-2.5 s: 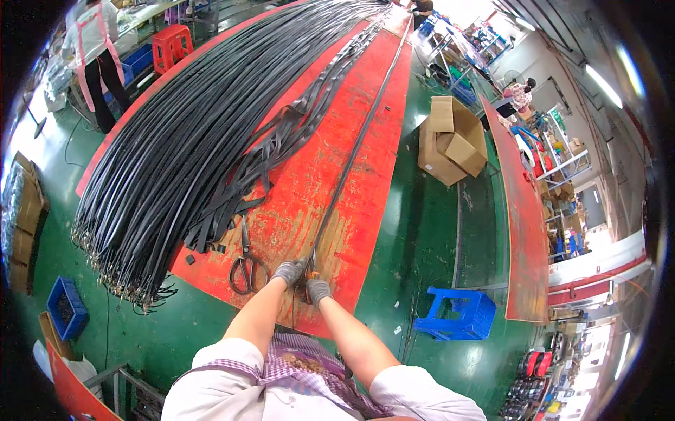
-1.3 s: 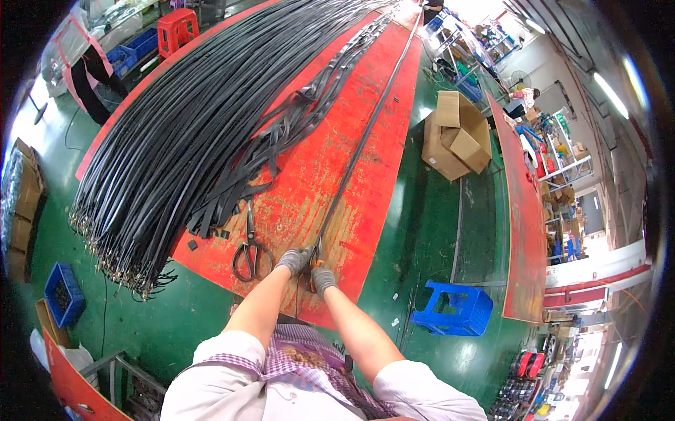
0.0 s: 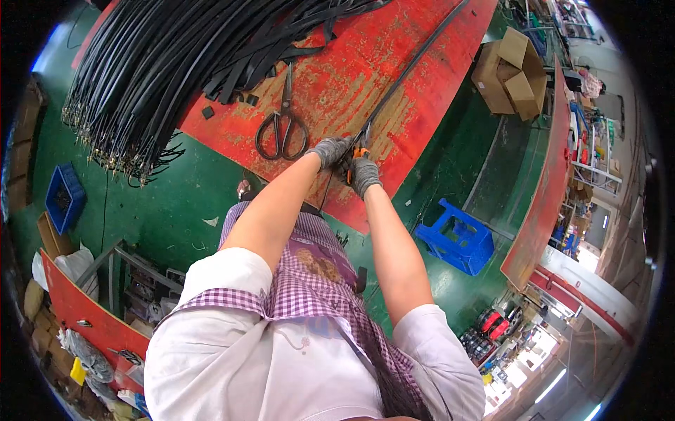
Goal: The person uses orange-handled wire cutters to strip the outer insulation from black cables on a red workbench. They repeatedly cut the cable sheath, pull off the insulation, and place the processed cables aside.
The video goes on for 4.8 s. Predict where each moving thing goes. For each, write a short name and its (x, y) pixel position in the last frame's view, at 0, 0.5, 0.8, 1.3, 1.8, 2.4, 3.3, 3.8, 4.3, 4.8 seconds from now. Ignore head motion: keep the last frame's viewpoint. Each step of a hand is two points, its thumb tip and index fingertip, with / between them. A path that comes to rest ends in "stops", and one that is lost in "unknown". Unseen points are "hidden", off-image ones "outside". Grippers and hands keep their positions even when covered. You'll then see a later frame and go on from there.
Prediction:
orange-handled pliers: (360, 151) (361, 150) (365, 149) (362, 150) (364, 149) (379, 161) (342, 96) stops
large black scissors: (284, 122) (284, 122) (284, 122) (284, 122) (284, 122) (284, 122) (287, 120) (341, 178) (329, 191) (319, 189)
long black sleeved cable: (409, 69) (413, 60) (429, 55) (426, 48) (425, 47) (421, 41) (415, 56) (407, 65) (399, 80) (391, 78)
thin black pull wire: (326, 192) (325, 191) (326, 190) (327, 189) (328, 188) (329, 192) hidden hidden (283, 200) (289, 200)
left hand: (352, 141)/(350, 146) (357, 147)/(353, 149) (357, 147)/(349, 146) (357, 149)/(352, 148) (357, 149)/(353, 148) (357, 146)/(354, 150) (349, 156)/(349, 155) (309, 203)/(315, 200) (276, 212)/(280, 206) (285, 209)/(290, 206)
right hand: (354, 157)/(350, 160) (353, 161)/(353, 159) (352, 158)/(349, 161) (352, 158)/(348, 161) (351, 159)/(349, 157) (373, 162)/(372, 158) (279, 144)/(304, 114) (323, 182)/(329, 179) (323, 187)/(320, 195) (314, 184)/(313, 195)

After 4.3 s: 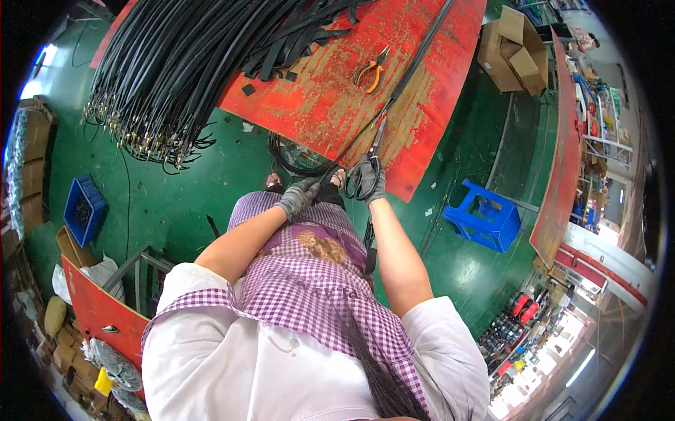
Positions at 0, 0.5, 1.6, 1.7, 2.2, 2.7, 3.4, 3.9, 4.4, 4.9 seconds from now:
large black scissors: (371, 158) (363, 156) (372, 138) (370, 134) (373, 136) (384, 196) (358, 161) (325, 91) (329, 101) (329, 101)
long black sleeved cable: (419, 56) (414, 52) (420, 44) (416, 42) (414, 46) (413, 43) (416, 40) (455, 17) (454, 19) (517, 9)
thin black pull wire: (323, 177) (331, 172) (341, 169) (345, 178) (345, 180) (336, 174) (326, 176) (358, 179) (387, 183) (413, 186)
left hand: (317, 188)/(320, 184) (329, 181)/(332, 179) (339, 174)/(341, 173) (343, 180)/(345, 179) (345, 182)/(349, 184) (337, 174)/(340, 177) (328, 176)/(331, 174) (333, 166)/(335, 164) (408, 91)/(406, 77) (459, 20)/(461, 27)
right hand: (364, 156)/(362, 164) (357, 153)/(356, 163) (367, 133)/(364, 140) (365, 131)/(361, 138) (368, 131)/(364, 140) (375, 207)/(378, 199) (349, 163)/(356, 162) (321, 97)/(331, 91) (395, 191)/(388, 190) (412, 193)/(400, 199)

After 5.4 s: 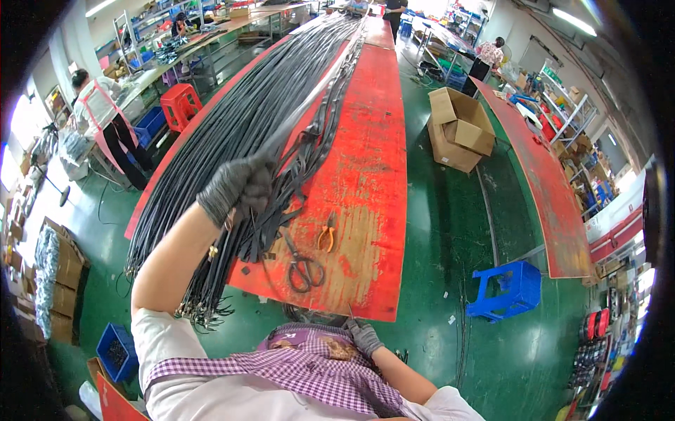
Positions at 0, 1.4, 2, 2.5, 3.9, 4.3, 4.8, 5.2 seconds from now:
long black sleeved cable: (301, 111) (232, 246) (237, 237) hidden hidden hidden hidden hidden
curled flat black strip: hidden hidden hidden hidden (298, 135) (285, 139) stops
left hand: (264, 151)/(270, 164) (223, 295)/(226, 293) (219, 295)/(220, 295) (272, 297)/(275, 290) (282, 275)/(281, 269) (283, 274)/(281, 266) stops
right hand: (349, 322)/(346, 325) (331, 343)/(328, 340) (332, 341)/(328, 335) (300, 325)/(297, 313) (310, 124)/(316, 128) (309, 139)/(324, 136) (319, 139)/(328, 143) (322, 130)/(325, 133)

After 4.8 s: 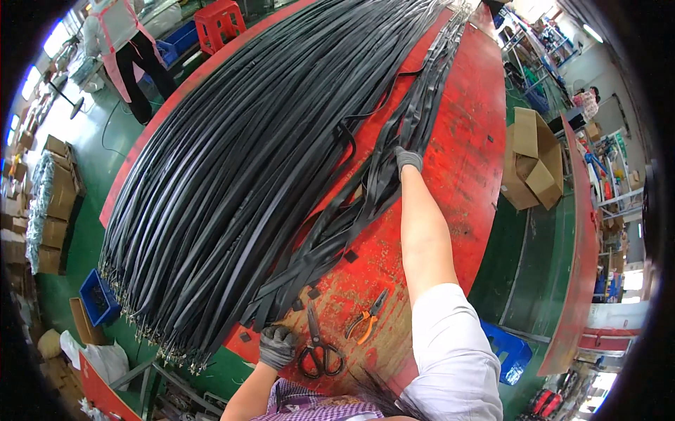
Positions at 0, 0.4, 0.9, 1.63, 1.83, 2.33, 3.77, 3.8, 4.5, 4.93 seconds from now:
long flat black sleeve: (419, 116) (429, 105) (539, 108) (445, 282) stops
thin black cable with metal rod and brass fitting: hidden hidden hidden hidden hidden hidden hidden hidden (421, 392) (398, 400)
thin black pull wire: hidden hidden hidden hidden hidden hidden (376, 410) (377, 413) (388, 414) (394, 415)
left hand: (293, 342)/(293, 338) (293, 339)/(293, 336) (293, 337)/(291, 334) (300, 332)/(297, 327) (291, 333)/(291, 327) outside (384, 414)/(381, 411) (387, 416)/(384, 414) (396, 415)/(393, 415) (395, 418)/(394, 418)
right hand: (399, 148)/(408, 156) (409, 138)/(410, 141) (538, 141)/(529, 140) (383, 349)/(388, 344) (359, 373)/(376, 363) outside outside/(370, 419) outside (419, 395)/(421, 396) (399, 399)/(397, 398)

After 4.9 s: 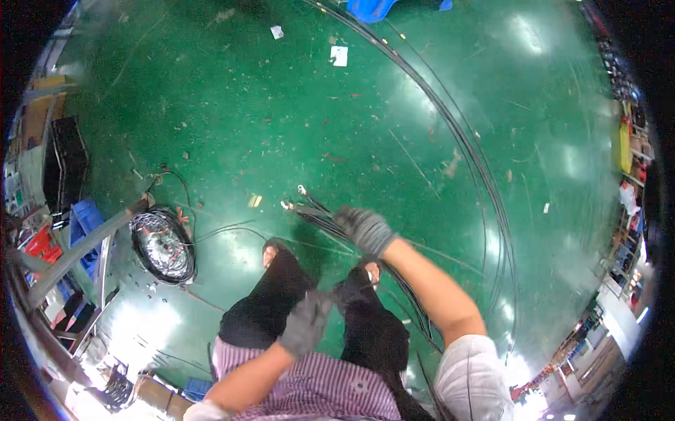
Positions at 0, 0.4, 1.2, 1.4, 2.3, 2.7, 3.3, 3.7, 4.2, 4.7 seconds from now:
thin black cable with metal rod and brass fitting: (346, 219) outside hidden hidden hidden hidden hidden hidden hidden hidden
thin black pull wire: (322, 300) (205, 359) hidden hidden hidden hidden hidden hidden hidden hidden
left hand: (329, 305)/(336, 301) (183, 352)/(205, 353) unknown
right hand: (340, 221)/(341, 217) outside unknown

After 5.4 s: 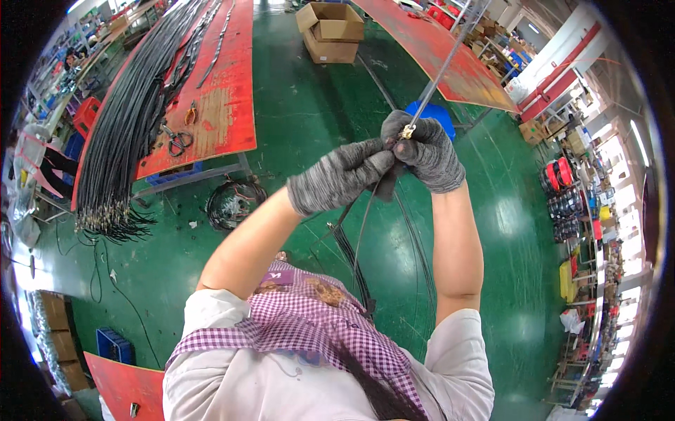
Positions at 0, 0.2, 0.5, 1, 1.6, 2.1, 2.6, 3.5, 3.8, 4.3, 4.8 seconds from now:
orange-handled pliers: (191, 114) (191, 114) (191, 114) (191, 114) (191, 114) (179, 123) (173, 122) stops
thin black cable with metal rod and brass fitting: (405, 137) (370, 112) (295, 97) (202, 110) (173, 177) (173, 184) (153, 158) (162, 163) (179, 142) (173, 165) (169, 163)
thin black pull wire: (390, 145) (360, 120) (289, 105) (198, 116) (188, 194) hidden hidden hidden hidden hidden hidden
left hand: (385, 162)/(398, 157) (357, 137)/(362, 125) (291, 117)/(293, 103) (202, 120)/(207, 118) (174, 179)/(178, 179) (173, 189)/(175, 190) (154, 156)/(156, 157) (163, 159)/(167, 162) (178, 142)/(183, 147) (173, 163)/(181, 163) (170, 162)/(176, 164)
right hand: (393, 151)/(383, 135) (363, 124)/(353, 118) (283, 102)/(283, 104) (196, 109)/(195, 112) (198, 132)/(203, 123) (173, 141)/(184, 126) (106, 166)/(110, 172) (185, 175)/(190, 171) (195, 191)/(193, 184) (191, 193)/(193, 192) (196, 197)/(197, 193)

